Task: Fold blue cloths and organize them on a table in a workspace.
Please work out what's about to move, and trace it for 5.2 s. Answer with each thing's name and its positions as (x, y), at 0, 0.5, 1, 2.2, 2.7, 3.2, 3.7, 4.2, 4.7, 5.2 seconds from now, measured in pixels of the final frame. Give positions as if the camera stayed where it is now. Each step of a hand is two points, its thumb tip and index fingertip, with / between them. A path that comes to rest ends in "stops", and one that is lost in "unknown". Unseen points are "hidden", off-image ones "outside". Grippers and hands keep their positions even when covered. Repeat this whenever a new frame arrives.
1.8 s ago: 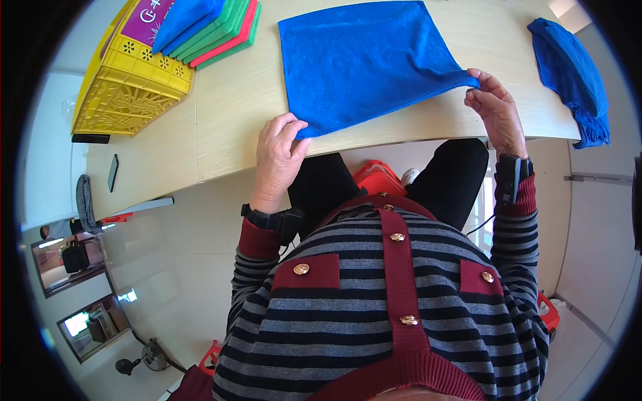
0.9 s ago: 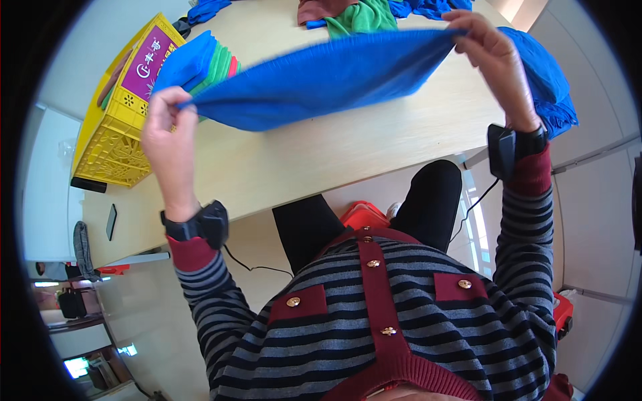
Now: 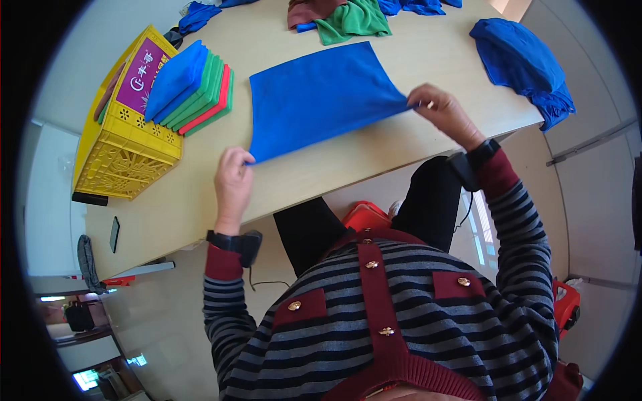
blue cloth: (319, 99) (328, 121) stops
left hand: (244, 168)/(248, 162) (264, 200)/(268, 195) (306, 154)/(294, 131) (295, 130)/(281, 108) (297, 104)/(283, 85) (291, 94)/(280, 79) unknown
right hand: (417, 109)/(412, 107) (426, 142)/(424, 142) (325, 139)/(332, 110) (345, 101)/(351, 76) (322, 87)/(326, 65) (334, 73)/(341, 55) (373, 75)/(380, 60) (328, 133)/(332, 105) (373, 118)/(382, 94) (394, 120)/(404, 97)

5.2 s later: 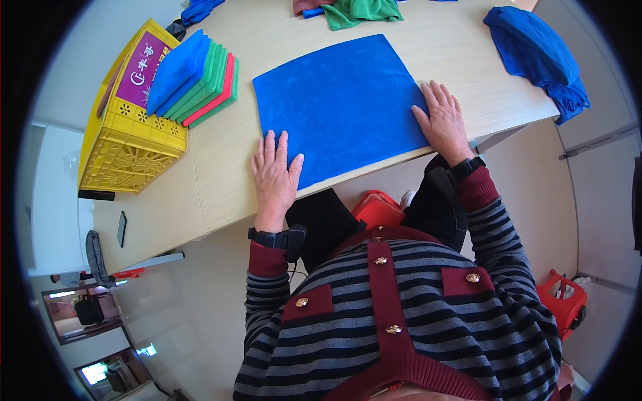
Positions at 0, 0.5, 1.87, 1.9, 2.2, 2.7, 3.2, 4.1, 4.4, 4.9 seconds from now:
blue cloth: (339, 108) (339, 108) (341, 131) (342, 129) (339, 116) (338, 116) (338, 124) stops
right hand: (413, 108)/(423, 83) (338, 162)/(333, 127) (435, 134)/(422, 128) (430, 122)/(421, 118) (388, 76)/(390, 75) (413, 100)/(418, 81) (414, 99)/(412, 78) (368, 106)/(372, 81) (380, 98)/(386, 74) (335, 131)/(334, 104)

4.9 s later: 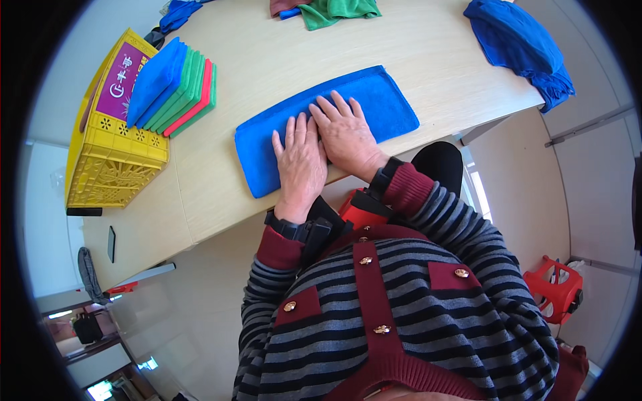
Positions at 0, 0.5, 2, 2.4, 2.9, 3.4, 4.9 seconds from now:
blue cloth: (323, 125) (323, 125) (323, 125) (323, 125) (316, 124) (315, 125) (354, 116)
left hand: (324, 143)/(310, 117) (277, 158)/(260, 137) (289, 141)/(266, 119) (269, 144)/(240, 130) (259, 144)/(251, 152) (247, 143)/(251, 137) (361, 84)/(343, 59)
right hand: (318, 131)/(315, 104) (380, 108)/(381, 83) (367, 100)/(372, 73) (381, 96)/(388, 69) (314, 115)/(319, 85) (311, 118)/(314, 91) (326, 186)/(316, 166)

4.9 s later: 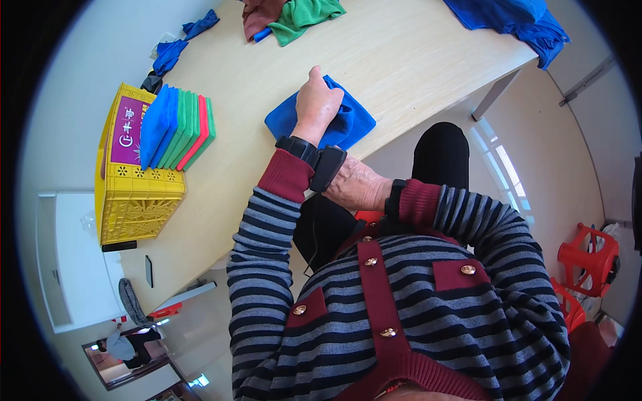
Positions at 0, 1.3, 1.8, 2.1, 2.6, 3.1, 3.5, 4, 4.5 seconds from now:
blue cloth: (336, 120) (314, 130) stops
left hand: (337, 88)/(315, 68) (327, 151)/(311, 121) (320, 157)/(300, 131) (290, 143)/(268, 126) (302, 131)/(280, 113) unknown
right hand: (323, 193)/(309, 175) (290, 152)/(288, 125) unknown

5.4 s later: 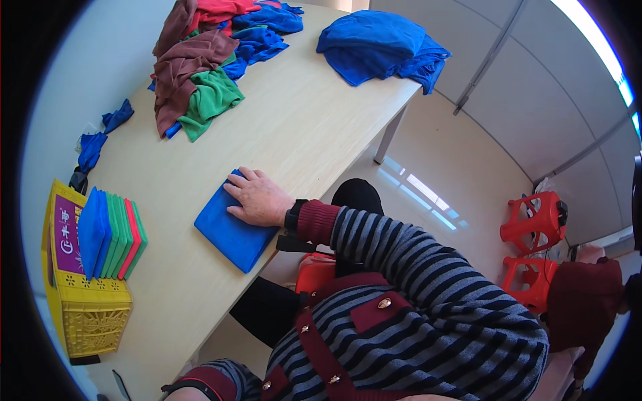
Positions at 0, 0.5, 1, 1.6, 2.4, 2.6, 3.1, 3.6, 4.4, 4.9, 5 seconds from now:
right hand: (231, 210)/(229, 186) (234, 211)/(231, 186) (237, 204)/(231, 183) (215, 255)/(204, 227) (242, 207)/(237, 182) (244, 204)/(239, 180) (231, 231)/(220, 212) (261, 189)/(252, 169) (237, 208)/(232, 184) (257, 215)/(252, 186) (252, 218)/(243, 190)

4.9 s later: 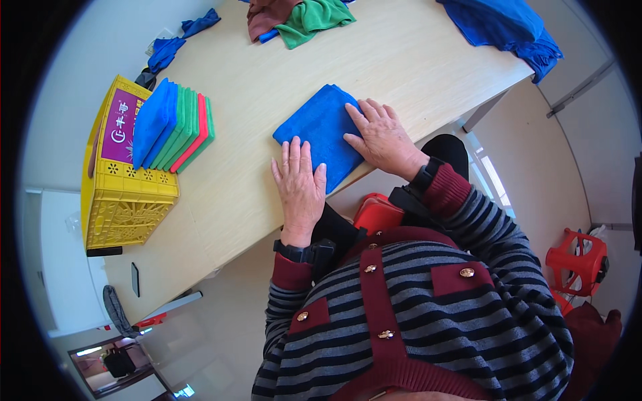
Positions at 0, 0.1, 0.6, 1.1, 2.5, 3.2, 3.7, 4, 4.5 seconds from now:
blue cloth: (325, 136) (320, 139) (309, 151) (315, 141) stops
left hand: (323, 166)/(303, 144) (324, 170)/(301, 149) (343, 182)/(313, 164) (334, 175)/(318, 161) (296, 152)/(266, 141) (324, 139)/(296, 120) (322, 140)/(292, 121) (317, 145)/(286, 127) (313, 147)/(283, 130)
right hand: (349, 133)/(352, 103) (343, 135)/(341, 104) (304, 151)/(300, 123) (315, 151)/(314, 121) (336, 132)/(344, 97) (320, 135)/(319, 104) (320, 137)/(321, 104) (324, 140)/(326, 105) (333, 136)/(332, 102)

